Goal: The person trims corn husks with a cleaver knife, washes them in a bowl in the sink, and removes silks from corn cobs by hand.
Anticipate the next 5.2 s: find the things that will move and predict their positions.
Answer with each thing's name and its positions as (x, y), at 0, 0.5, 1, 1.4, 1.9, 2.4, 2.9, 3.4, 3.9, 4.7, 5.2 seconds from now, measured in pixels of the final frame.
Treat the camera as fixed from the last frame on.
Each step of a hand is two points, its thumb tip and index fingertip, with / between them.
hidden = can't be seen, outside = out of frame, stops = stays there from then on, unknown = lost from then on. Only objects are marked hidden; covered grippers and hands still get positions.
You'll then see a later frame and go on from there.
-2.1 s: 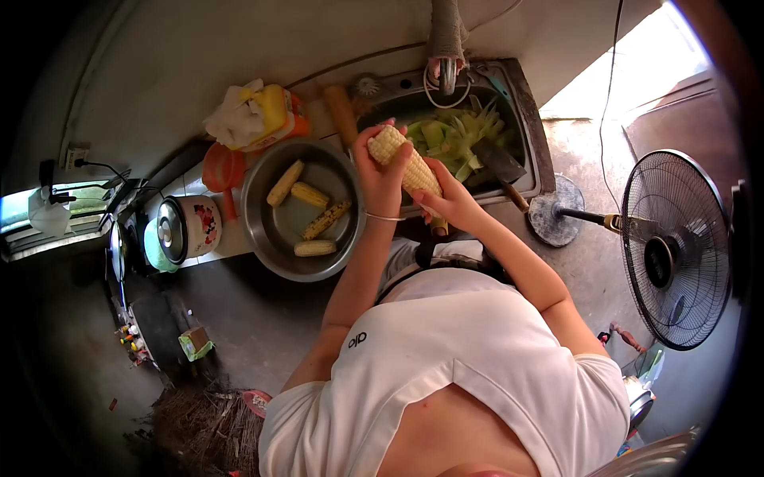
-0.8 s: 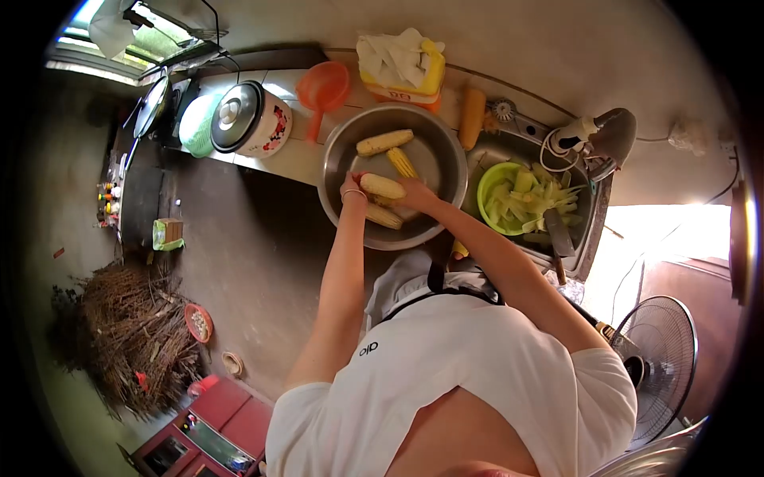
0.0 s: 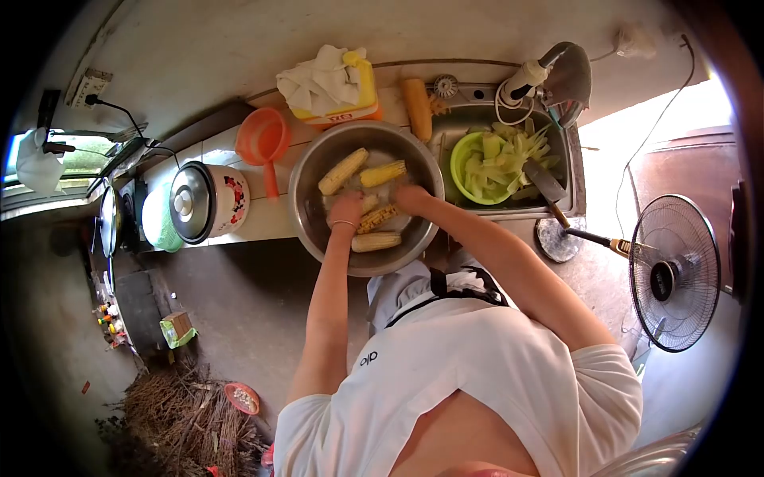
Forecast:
pale husked corn cob: (364, 205) (367, 212) (376, 196) stops
cleaver with wooden handle: (544, 182) (544, 182) (544, 182) (544, 182) (543, 179) (553, 177) (562, 176) (515, 165) (493, 158) (521, 145) (516, 176)
bunch of green corn husks: (510, 161) (510, 161) (510, 161) (510, 161) (510, 161) (523, 159) (529, 164) (545, 154) (521, 166) (539, 168) (551, 156)
left hand: (362, 197)/(357, 198) (354, 200)/(351, 202) (365, 188)/(362, 182) (485, 172)/(477, 166) (499, 186)/(491, 171) (504, 166)/(485, 154) (508, 171)/(498, 156) (519, 177)/(515, 183) (500, 178)/(501, 183) (515, 174)/(519, 183) (505, 188)/(511, 199)
right hand: (399, 202)/(397, 196) (398, 195)/(399, 191) (473, 178)/(470, 170) (510, 167)/(513, 158) (544, 208)/(555, 197) (567, 199)/(571, 201) (574, 208)/(578, 205) (525, 204)/(530, 188) (528, 157)/(530, 132) (530, 172)/(523, 153) (542, 137)/(542, 121)

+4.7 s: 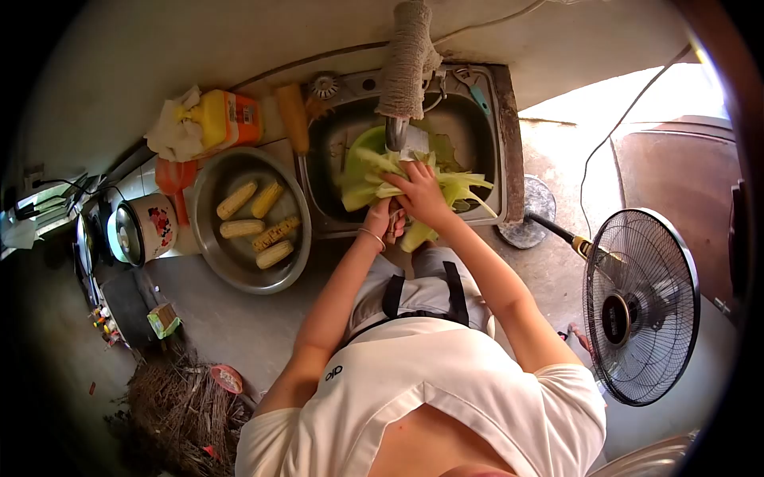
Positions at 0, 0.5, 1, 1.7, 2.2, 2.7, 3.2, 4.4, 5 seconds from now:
cleaver with wooden handle: (413, 145) (403, 186) (382, 196) (393, 207) (370, 182) (399, 211) (376, 207) (452, 186) (375, 212)
bunch of green corn husks: (412, 185) (453, 157) (397, 169) (406, 175) (448, 163) (438, 170) (412, 179) (450, 173) (450, 173)
left hand: (391, 190)/(400, 199) (377, 208)/(385, 221) (373, 198)/(381, 224) (382, 212)/(388, 239) (371, 234)/(370, 211) (395, 252)/(401, 241) (385, 241)/(385, 230) (406, 262)/(409, 253) (380, 230)/(372, 209)
right hand: (408, 187)/(392, 166) (447, 131)/(443, 111) (385, 164)/(373, 148) (390, 174)/(374, 158) (456, 138)/(453, 121) (415, 175)/(400, 165) (383, 188)/(367, 177) (448, 202)/(441, 201) (480, 169)/(473, 160)

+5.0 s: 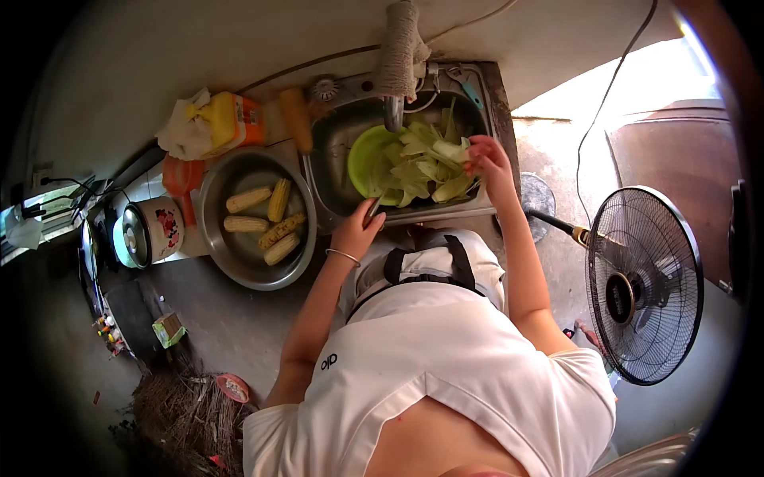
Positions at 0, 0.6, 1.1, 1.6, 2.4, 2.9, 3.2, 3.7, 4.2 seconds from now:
cleaver with wooden handle: (377, 200) (389, 168) (396, 159) (411, 145) (384, 162) (369, 164) (357, 168) (378, 160) (393, 168)
left hand: (383, 216)/(374, 197) (374, 201)/(374, 208) (390, 180)/(388, 187) (409, 148)/(408, 157) (386, 166)/(388, 166) (376, 177)/(369, 173) (371, 180)/(366, 176) (389, 169)/(391, 167) (373, 158)/(380, 159)
right hand: (473, 153)/(466, 145) (433, 81)/(443, 91) (429, 112)/(430, 108) (458, 168)/(443, 163) (412, 215)/(411, 207) (429, 159)/(414, 156) (373, 156)/(362, 147) (398, 173)/(394, 164) (426, 219)/(426, 194)

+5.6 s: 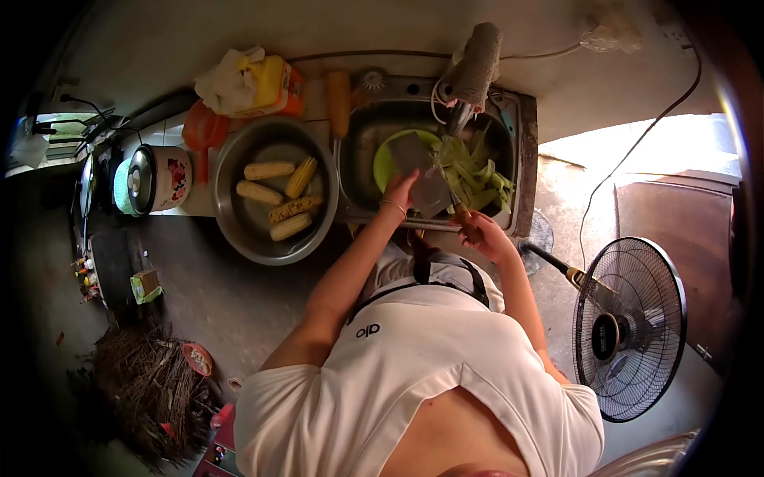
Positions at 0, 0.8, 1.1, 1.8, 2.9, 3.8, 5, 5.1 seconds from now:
cleaver with wooden handle: (420, 174) (435, 188) (443, 188) (419, 147) (435, 149) (393, 172) outside outside
metal faucet lever: hidden hidden hidden hidden (489, 114) (473, 107) hidden hidden
left hand: (415, 170)/(419, 169) (449, 196)/(442, 165) (425, 159)/(410, 137) (409, 175)/(410, 182) (436, 152)/(440, 157) (415, 163)/(424, 158) (317, 464)/(313, 457) (351, 449)/(351, 449)
right hand: (469, 209)/(462, 209) (464, 220)/(462, 215) (472, 216)/(470, 215) (457, 187)/(452, 182) (491, 118)/(487, 115) (485, 112)/(476, 109) (296, 458)/(291, 454) (296, 458)/(291, 455)

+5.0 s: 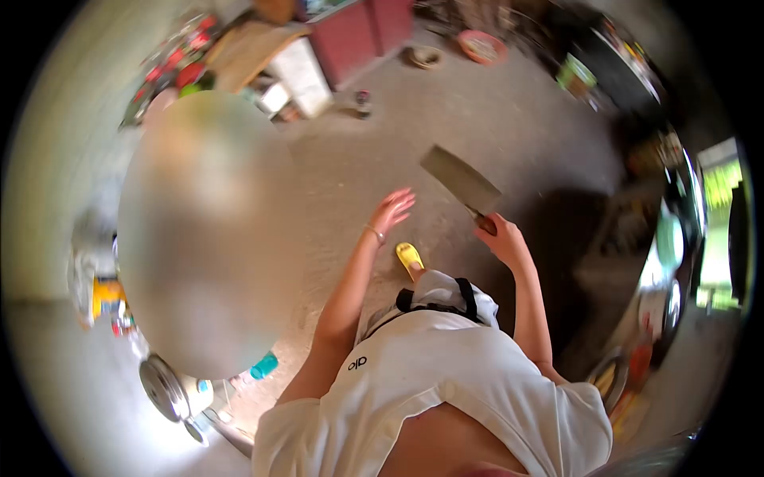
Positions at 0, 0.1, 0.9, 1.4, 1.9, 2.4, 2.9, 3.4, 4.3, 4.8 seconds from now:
cleaver with wooden handle: (461, 180) (427, 164) (227, 44) (216, 39) (214, 38) hidden hidden hidden hidden hidden
left hand: (403, 197)/(408, 191) (343, 213)/(336, 205) (225, 196)/(225, 199) (250, 217)/(254, 217) (299, 216)/(303, 219) (473, 241)/(471, 244) (493, 322)/(490, 321) (548, 420)/(545, 420) (521, 447)/(523, 436) (499, 472)/(505, 473)
right hand: (481, 231)/(486, 222) (450, 187)/(455, 179) (258, 69)/(262, 68) (238, 58)/(243, 51) (210, 158)/(208, 163) (295, 226)/(295, 225) (398, 395)/(399, 393) (512, 471)/(516, 472) (505, 459)/(499, 463) (515, 462)/(507, 468)

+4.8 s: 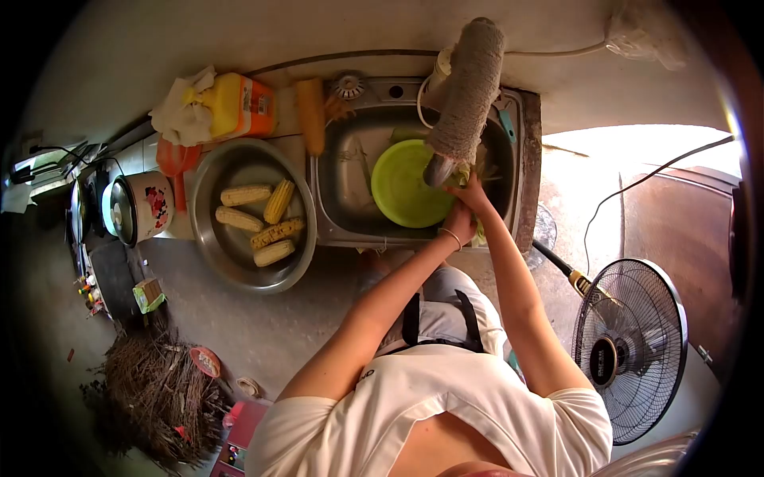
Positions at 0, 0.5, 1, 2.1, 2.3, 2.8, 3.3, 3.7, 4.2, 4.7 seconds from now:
green plastic bowl: (414, 184) (415, 184) (370, 161) stops
bunch of green corn husks: (467, 191) (471, 192) (459, 187) (461, 205) (468, 208) (458, 216) (434, 216) (375, 174) (375, 170) (379, 156)
left hand: (474, 217)/(473, 192) (382, 188)/(372, 181) (372, 179)/(369, 171) (355, 175)/(341, 154) (456, 214)/(438, 182) (446, 201)/(447, 199) (431, 193)/(432, 175) (370, 189)/(356, 162) (394, 226)/(364, 198) (360, 159)/(362, 158)
right hand: (445, 187)/(468, 166) (467, 188)/(471, 171) (465, 192)/(486, 169) (459, 182)/(460, 161) (461, 186)/(460, 165) (454, 199)/(466, 191) (453, 189)/(455, 185) (384, 181)/(375, 157) (440, 197)/(440, 187) (440, 231)/(438, 227)

